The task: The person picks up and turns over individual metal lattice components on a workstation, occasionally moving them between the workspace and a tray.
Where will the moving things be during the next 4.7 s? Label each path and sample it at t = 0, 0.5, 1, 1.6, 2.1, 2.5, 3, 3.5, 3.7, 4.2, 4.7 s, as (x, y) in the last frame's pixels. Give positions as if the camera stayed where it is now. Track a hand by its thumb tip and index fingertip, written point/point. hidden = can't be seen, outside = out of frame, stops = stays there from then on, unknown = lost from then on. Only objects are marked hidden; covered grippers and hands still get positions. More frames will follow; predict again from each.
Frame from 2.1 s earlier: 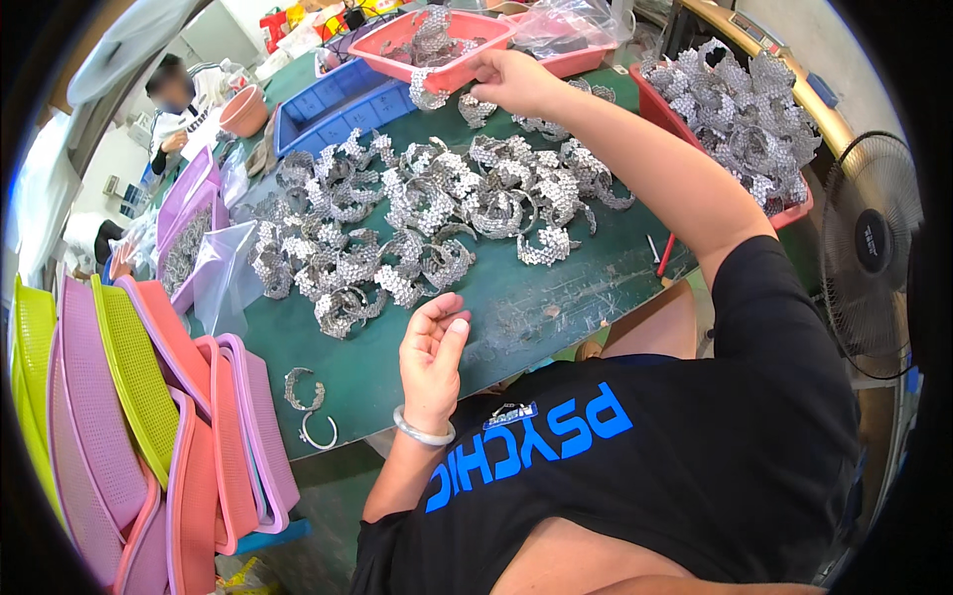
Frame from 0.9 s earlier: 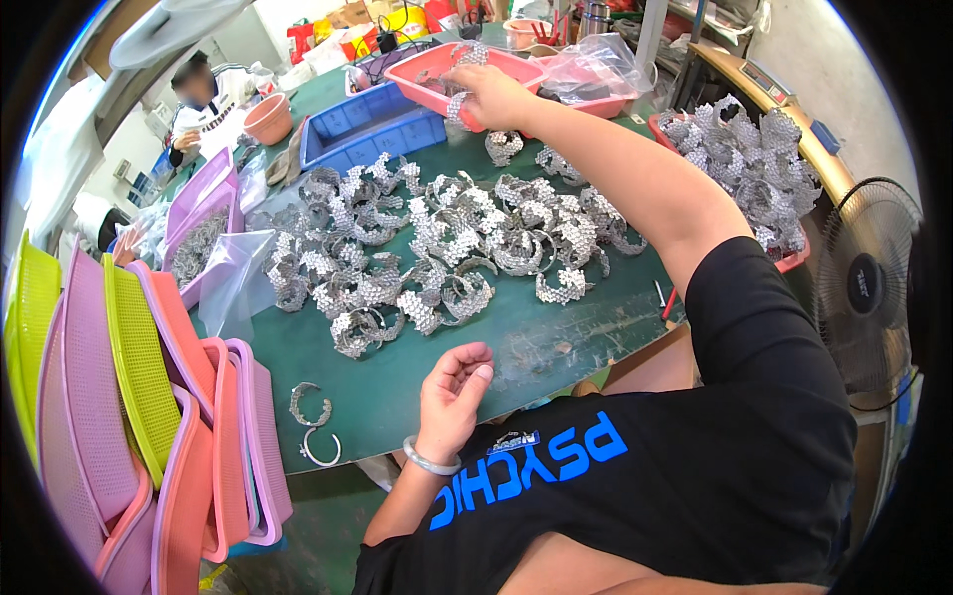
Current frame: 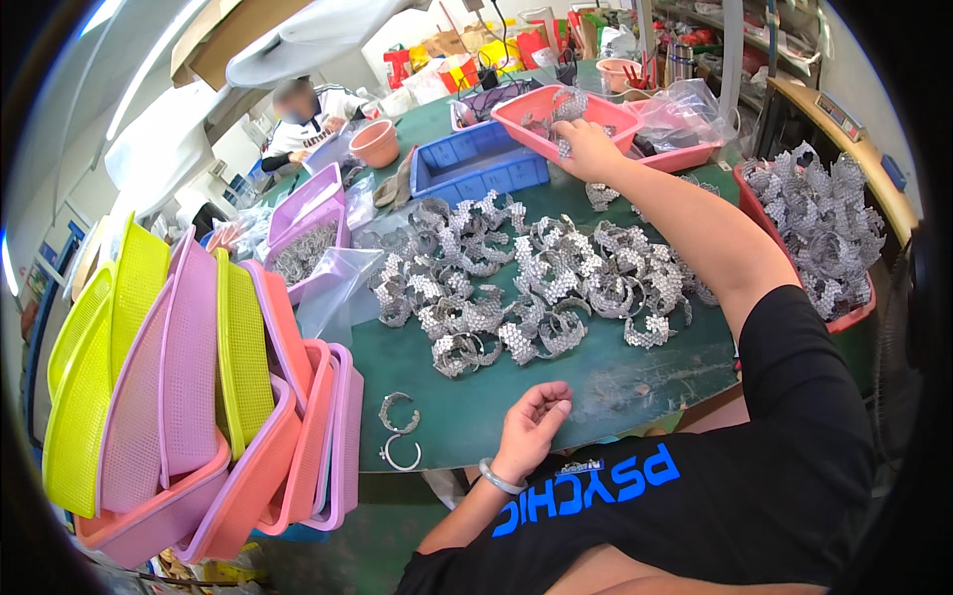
silver lattice cuff: (564, 146) (557, 137) (558, 138) (571, 98) (565, 62) hidden hidden hidden hidden hidden hidden
silver lattice cuff: (648, 330) (648, 330) (648, 330) (648, 330) (648, 330) (648, 330) (644, 326) (630, 338) (625, 348) (614, 348) (617, 348)
right hand: (566, 158)/(554, 128) (554, 150)/(547, 120) (553, 155)/(545, 127) (553, 105)/(570, 96) (543, 72)/(564, 63) (607, 171)/(603, 157) (654, 327)/(644, 290) (643, 351)/(644, 306) (631, 362)/(633, 320) (639, 362)/(631, 307) (639, 362)/(623, 311)

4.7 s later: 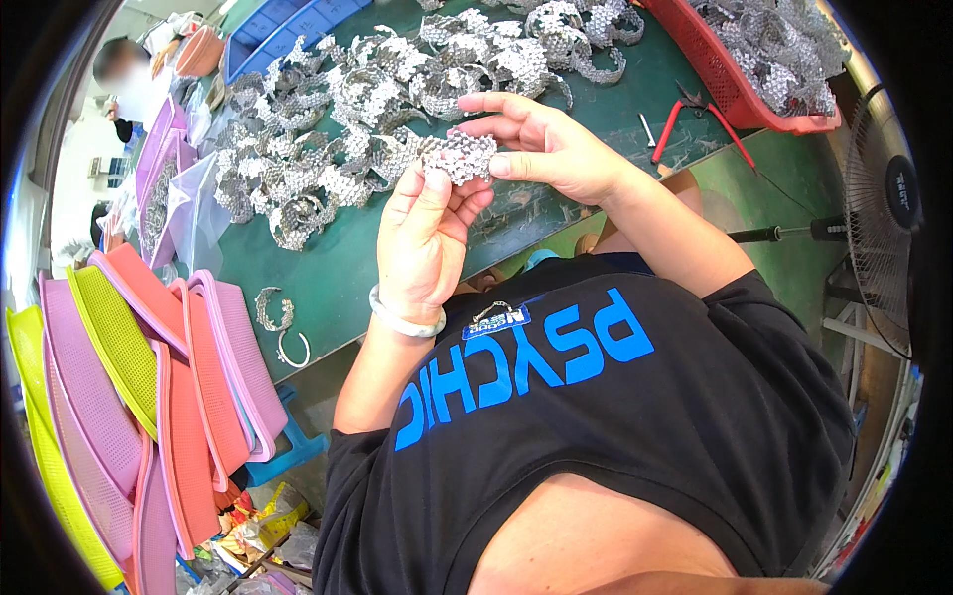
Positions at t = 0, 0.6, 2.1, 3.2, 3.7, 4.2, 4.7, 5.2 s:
silver lattice cuff: (457, 155) (456, 152) (443, 146) (427, 146) (412, 153) (407, 156) stops
left hand: (430, 172)/(450, 151) (431, 174)/(451, 153) (425, 170)/(406, 152) (390, 169)/(393, 150) (372, 172)/(386, 152) (372, 172)/(391, 159) (408, 174)/(392, 158) (374, 187)/(422, 147)
right hand: (494, 167)/(461, 107) (493, 168)/(461, 102) (470, 165)/(459, 99) (484, 157)/(465, 103) (486, 183)/(456, 144) (484, 199)/(450, 165) (486, 209)/(447, 180) (489, 242)/(439, 213)

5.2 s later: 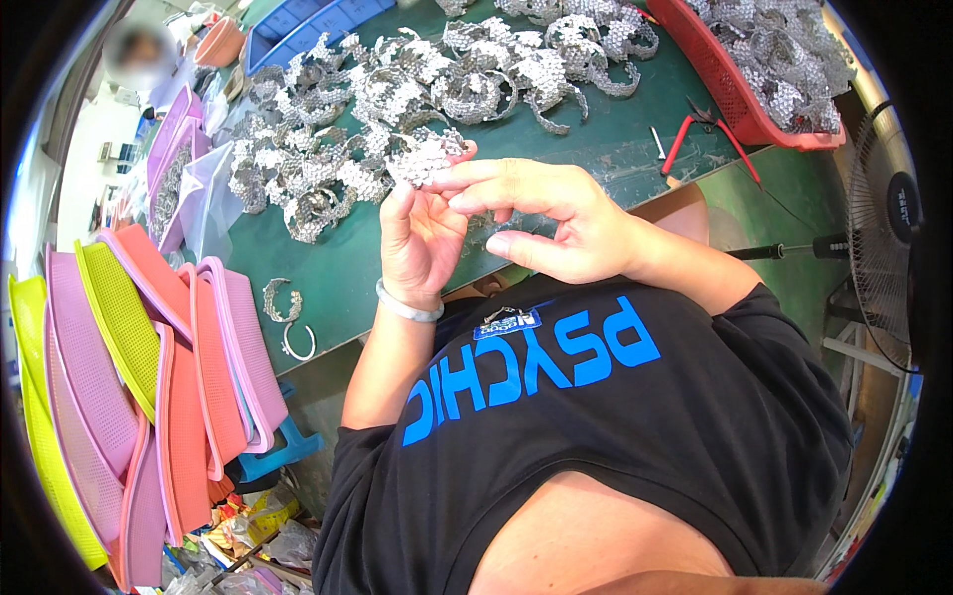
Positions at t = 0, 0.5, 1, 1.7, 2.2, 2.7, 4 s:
silver lattice cuff: (426, 158) (425, 160) (428, 164) (472, 176) (476, 162) (480, 163) outside
left hand: (395, 181)/(443, 146) (387, 189)/(440, 150) (383, 171)/(451, 147) (426, 164)/(450, 163) (425, 170)/(444, 161) (434, 173)/(445, 162) (414, 223)/(420, 206)
right hand: (506, 241)/(460, 208) (499, 243)/(465, 207) (502, 202)/(478, 151) (486, 168)/(466, 126) (501, 135)/(477, 129) (507, 132)/(482, 134) outside

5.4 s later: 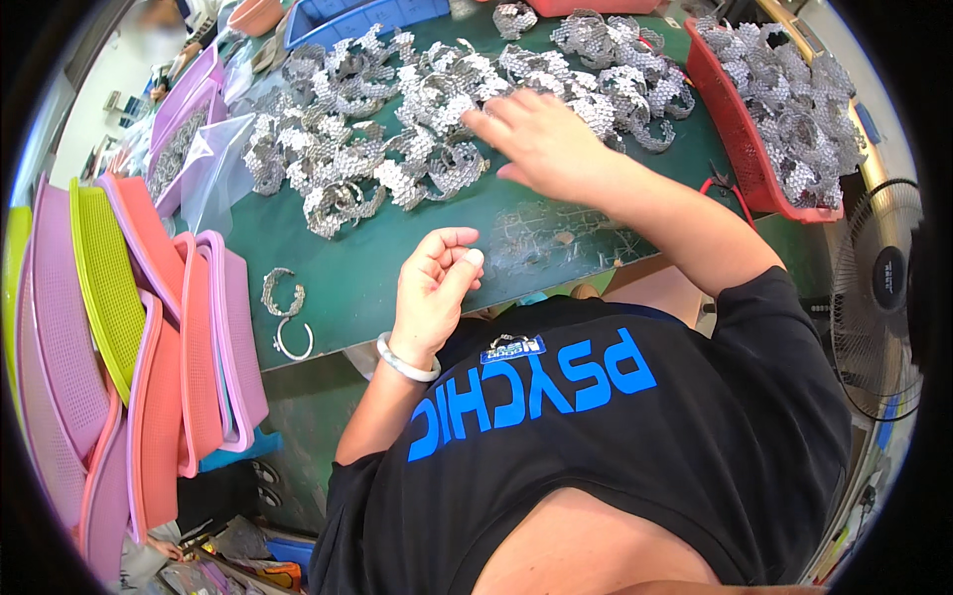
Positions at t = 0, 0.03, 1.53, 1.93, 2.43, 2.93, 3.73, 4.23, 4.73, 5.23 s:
silver lattice cuff: hidden hidden (491, 124) (496, 131) (510, 128) (494, 133) (512, 147) (530, 145) (522, 161) (510, 162)
silver lattice cuff: hidden hidden (498, 167) (513, 178) (514, 189) (491, 192) (474, 202) (493, 216) (533, 217) (533, 217)
left hand: (474, 254)/(478, 236) (473, 254)/(478, 237) (483, 244)/(471, 215) (506, 226)/(461, 178) (512, 186)/(497, 160) (483, 184)/(487, 173) (463, 190)/(465, 185) (464, 204)/(449, 172) (518, 189)/(517, 178) (491, 174)/(498, 175)
right hand: (511, 166)/(468, 116) (499, 177)/(456, 129) (505, 122)/(488, 79) (508, 127)/(493, 105) (536, 126)/(518, 104) (514, 136)/(495, 118) (533, 153)/(510, 125) (559, 149)/(533, 129) (547, 156)/(518, 147) (548, 151)/(522, 168)

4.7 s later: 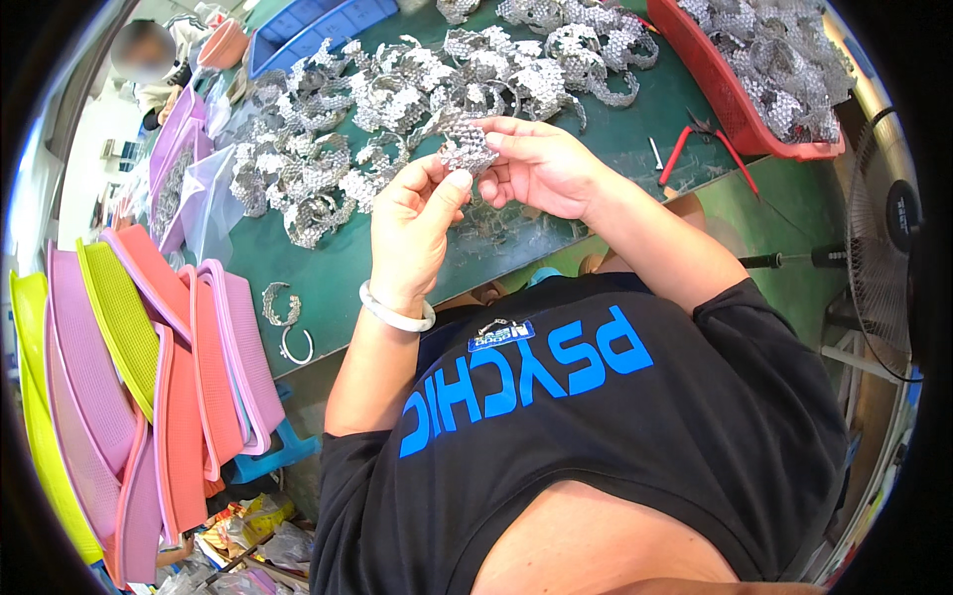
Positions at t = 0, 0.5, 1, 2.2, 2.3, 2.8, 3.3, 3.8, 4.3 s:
silver lattice cuff: (466, 144) (453, 148) (453, 143) (460, 132) (459, 132) (457, 133) (456, 136) (452, 137) (447, 140)
left hand: (462, 174)/(463, 162) (432, 165)/(441, 163) (423, 163)/(429, 165) (441, 163)/(417, 141) (438, 162)/(418, 144) (438, 163)/(417, 145) (451, 167)/(419, 144) (433, 160)/(423, 147) (422, 162)/(424, 150)
right hand: (492, 134)/(463, 131) (492, 129)/(472, 151) (494, 155)/(461, 122) (471, 160)/(472, 105) stops

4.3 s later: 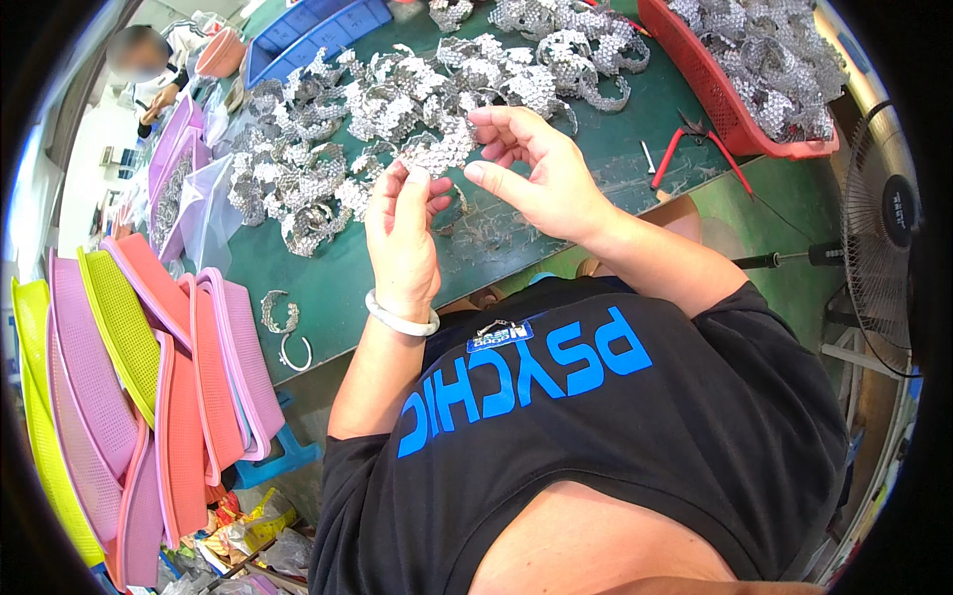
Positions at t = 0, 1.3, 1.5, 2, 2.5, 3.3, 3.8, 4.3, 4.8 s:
silver lattice cuff: (439, 149) (405, 174) (404, 176) (406, 177) (403, 174) stops
left hand: (415, 171)/(417, 159) (374, 180)/(418, 151) (379, 180)/(424, 154) (383, 180)/(426, 156) (365, 188)/(409, 156) (356, 195)/(398, 176) (360, 190)/(402, 164) (360, 189)/(385, 164) (381, 192)/(378, 164)
right hand: (476, 172)/(471, 119) (453, 240)/(433, 223) (450, 248)/(428, 231) (450, 251)/(428, 235) (459, 237)/(443, 224) (460, 234)/(451, 221) (465, 234)/(444, 219) (473, 216)/(452, 196) (473, 210)/(453, 192)

